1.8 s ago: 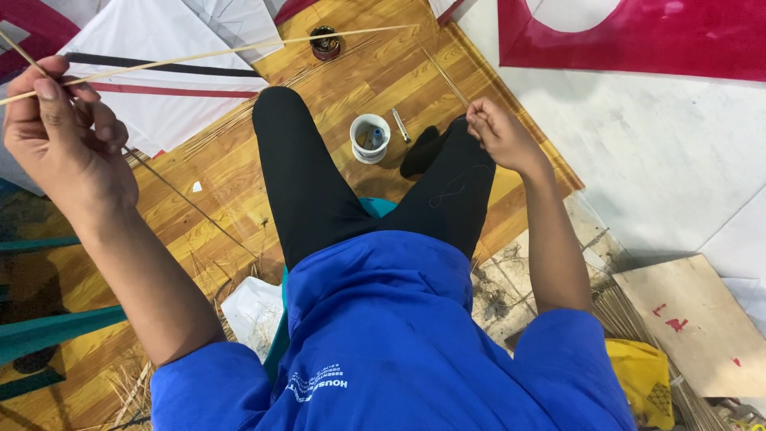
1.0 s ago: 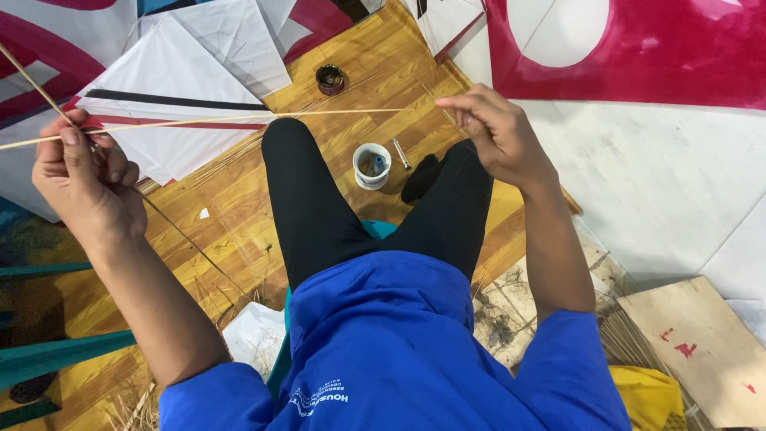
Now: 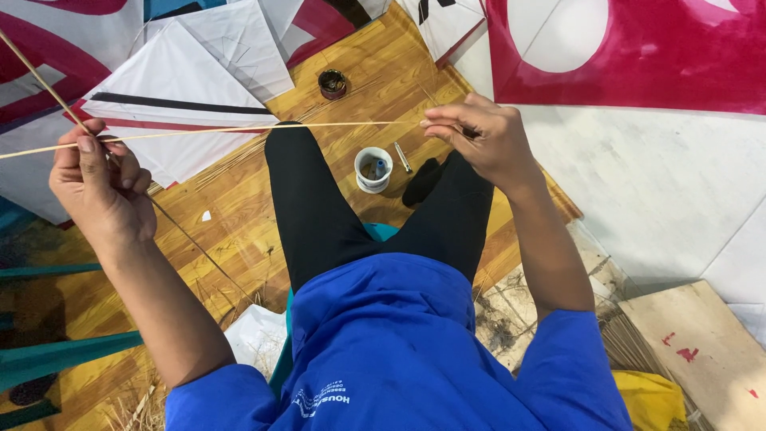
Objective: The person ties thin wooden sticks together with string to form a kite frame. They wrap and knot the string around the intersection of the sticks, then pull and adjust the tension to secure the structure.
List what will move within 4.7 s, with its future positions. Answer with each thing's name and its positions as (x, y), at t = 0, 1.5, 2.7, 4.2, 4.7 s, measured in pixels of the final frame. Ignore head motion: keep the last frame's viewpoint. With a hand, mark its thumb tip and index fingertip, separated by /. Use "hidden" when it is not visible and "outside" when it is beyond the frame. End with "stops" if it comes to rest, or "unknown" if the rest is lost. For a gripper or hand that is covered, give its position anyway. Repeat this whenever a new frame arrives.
crossed bamboo stick kite frame: (96, 140) (193, 81) (133, 176) (130, 172) (116, 185)
thin string: (423, 122) (449, 115) (435, 125) (426, 143) (425, 148)
left hand: (85, 136)/(101, 128) (246, 151)/(246, 150) (418, 127)/(418, 130) (409, 142)/(419, 144) (402, 146)/(412, 147)
right hand: (426, 136)/(426, 114) (452, 110)/(450, 112) (441, 122)/(441, 118) (430, 141)/(430, 142) (427, 145)/(428, 144)

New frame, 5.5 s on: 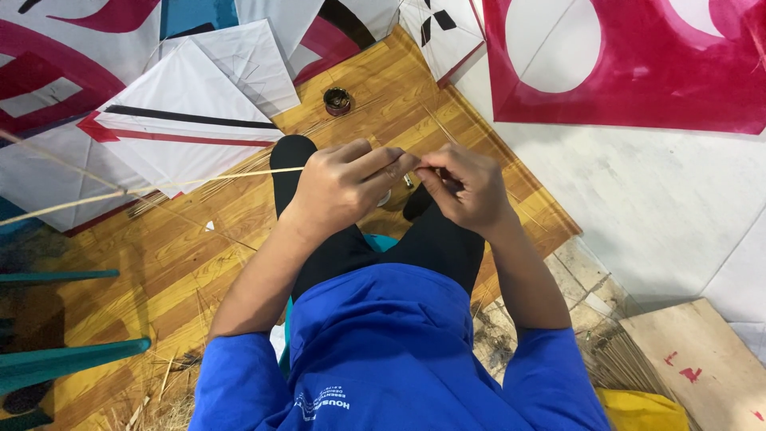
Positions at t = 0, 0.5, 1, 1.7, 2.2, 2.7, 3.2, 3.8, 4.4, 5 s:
crossed bamboo stick kite frame: (124, 192) (113, 174) (86, 167) (89, 178) (127, 169) (106, 157) (90, 176) (82, 181) (82, 170) (70, 177)
left hand: (397, 160)/(405, 165) (394, 166)/(403, 172) (395, 165)/(400, 170) (394, 163)/(399, 167) (398, 168)/(411, 171) (404, 169)/(407, 177) (393, 168)/(393, 179) stops

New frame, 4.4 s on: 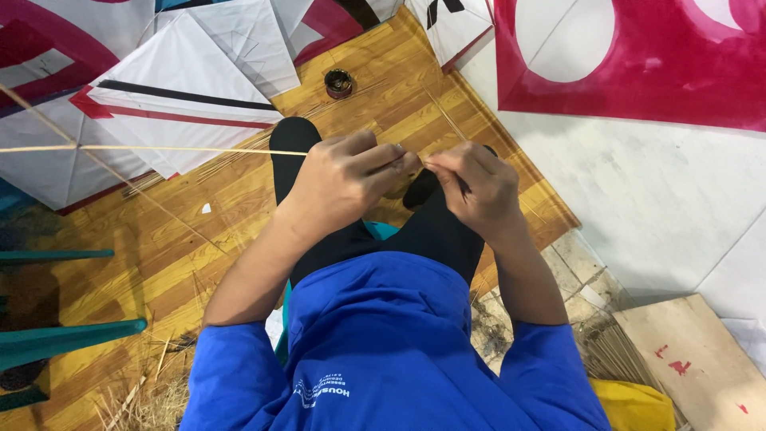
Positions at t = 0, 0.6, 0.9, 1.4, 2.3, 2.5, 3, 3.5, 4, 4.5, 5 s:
crossed bamboo stick kite frame: (77, 146) (64, 153) (108, 144) (42, 136) (118, 168) (118, 180) (120, 202) (143, 214) (171, 97) (169, 66) (158, 83)
thin string: (423, 163) (420, 167) (423, 159) (418, 160) (430, 147) (435, 134) (427, 137) (448, 107) (507, 60) (521, 43) (517, 37)
left hand: (404, 157)/(405, 166) (399, 156)/(405, 164) (410, 155)/(413, 161) (401, 149)/(400, 157) (421, 148)/(423, 149) (422, 140)/(428, 142) (416, 141)/(428, 137) (409, 127)/(422, 117) (234, 178)/(213, 189) (249, 163)/(265, 159) (211, 124)/(237, 121)
right hand: (428, 158)/(428, 161) (424, 163)/(428, 166) (425, 153)/(422, 159) (422, 159)/(422, 158) (429, 162)/(430, 140) (443, 160)/(439, 130) (434, 146)/(421, 135) (456, 115)/(443, 107) (516, 70)/(513, 77) (532, 53)/(528, 49) (525, 52)/(515, 44)

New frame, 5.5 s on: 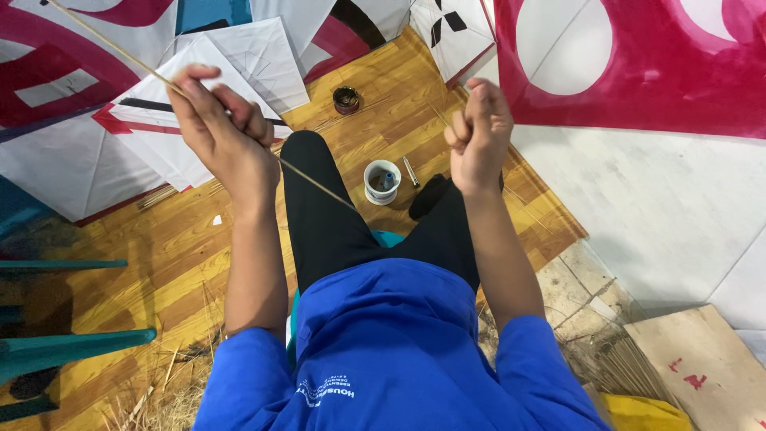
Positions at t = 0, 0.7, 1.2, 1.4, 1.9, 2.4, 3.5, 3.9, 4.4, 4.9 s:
crossed bamboo stick kite frame: (156, 74) (228, 95) (221, 80) (261, 70) (149, 81) (151, 91) (164, 99) (164, 118) (146, 112) (146, 113)
thin string: (469, 86) (377, 165) (394, 179) (417, 177) (414, 176) (408, 191) (322, 151) (409, 207) stops
left hand: (187, 85)/(217, 79) (82, 24)/outside (126, 23)/outside (235, 29)/(261, 55) (404, 162)/(404, 154) (402, 181)/(396, 188) (402, 195)/(395, 196) (397, 195)/(392, 196) stops
right hand: (479, 94)/(466, 87) (392, 179)/(373, 164) (409, 183)/(390, 182) (430, 175)/(412, 177) (429, 173)/(407, 185) (418, 202)/(403, 203) (416, 209)/(395, 219) (418, 213)/(399, 225) (417, 207)/(399, 223) (415, 204)/(395, 219)

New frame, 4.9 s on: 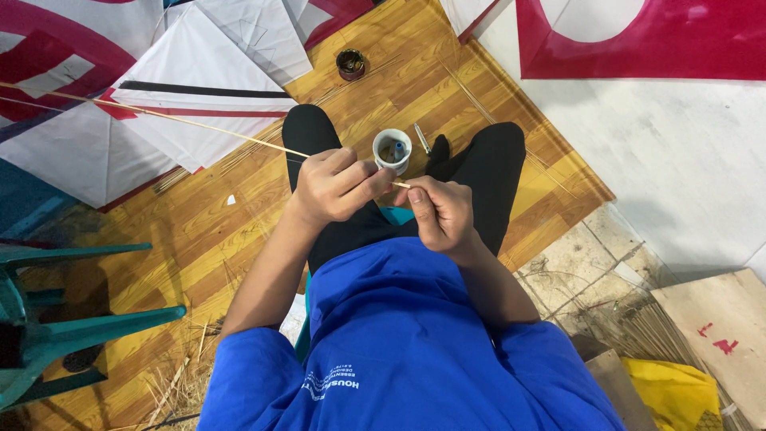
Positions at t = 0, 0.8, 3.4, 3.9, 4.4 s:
crossed bamboo stick kite frame: (102, 102) (137, 116) outside outside outside
thin string: (405, 187) (308, 139) (394, 104) (328, 157) (292, 150)
left hand: (391, 179)/(388, 177) (388, 179)/(392, 172) outside outside outside
right hand: (413, 182)/(393, 200) (404, 183)/(389, 198) (403, 107)/(383, 106) (337, 152)/(326, 162) (345, 168)/(335, 163)

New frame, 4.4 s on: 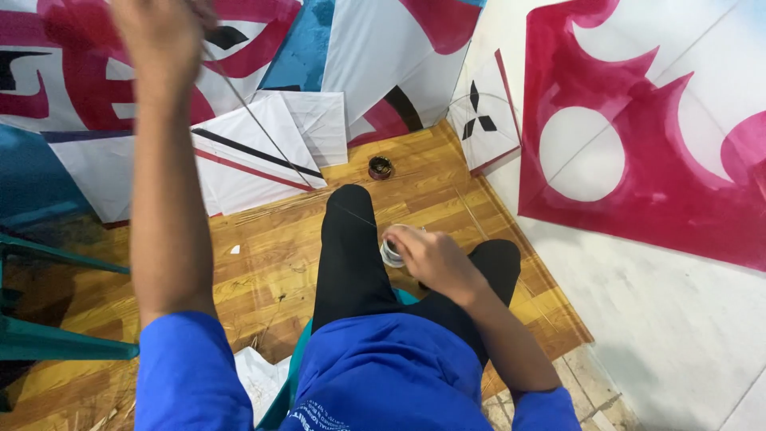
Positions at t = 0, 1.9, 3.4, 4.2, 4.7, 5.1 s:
crossed bamboo stick kite frame: (215, 62) (288, 152) (378, 58) (451, 77) (473, 67) (470, 71)
thin string: (357, 215) (371, 82) (380, 248) (461, 270) (491, 278) (495, 275)
left hand: outside (312, 40)/(345, 79) (378, 73)/(388, 49) (447, 88)/(457, 75) (469, 80)/(476, 68) (464, 83)/(472, 73)
right hand: (394, 241)/(386, 235) (374, 79)/(383, 73) (387, 68)/(383, 60) (454, 85)/(457, 71) (480, 68)/(484, 63) (477, 74)/(478, 68)

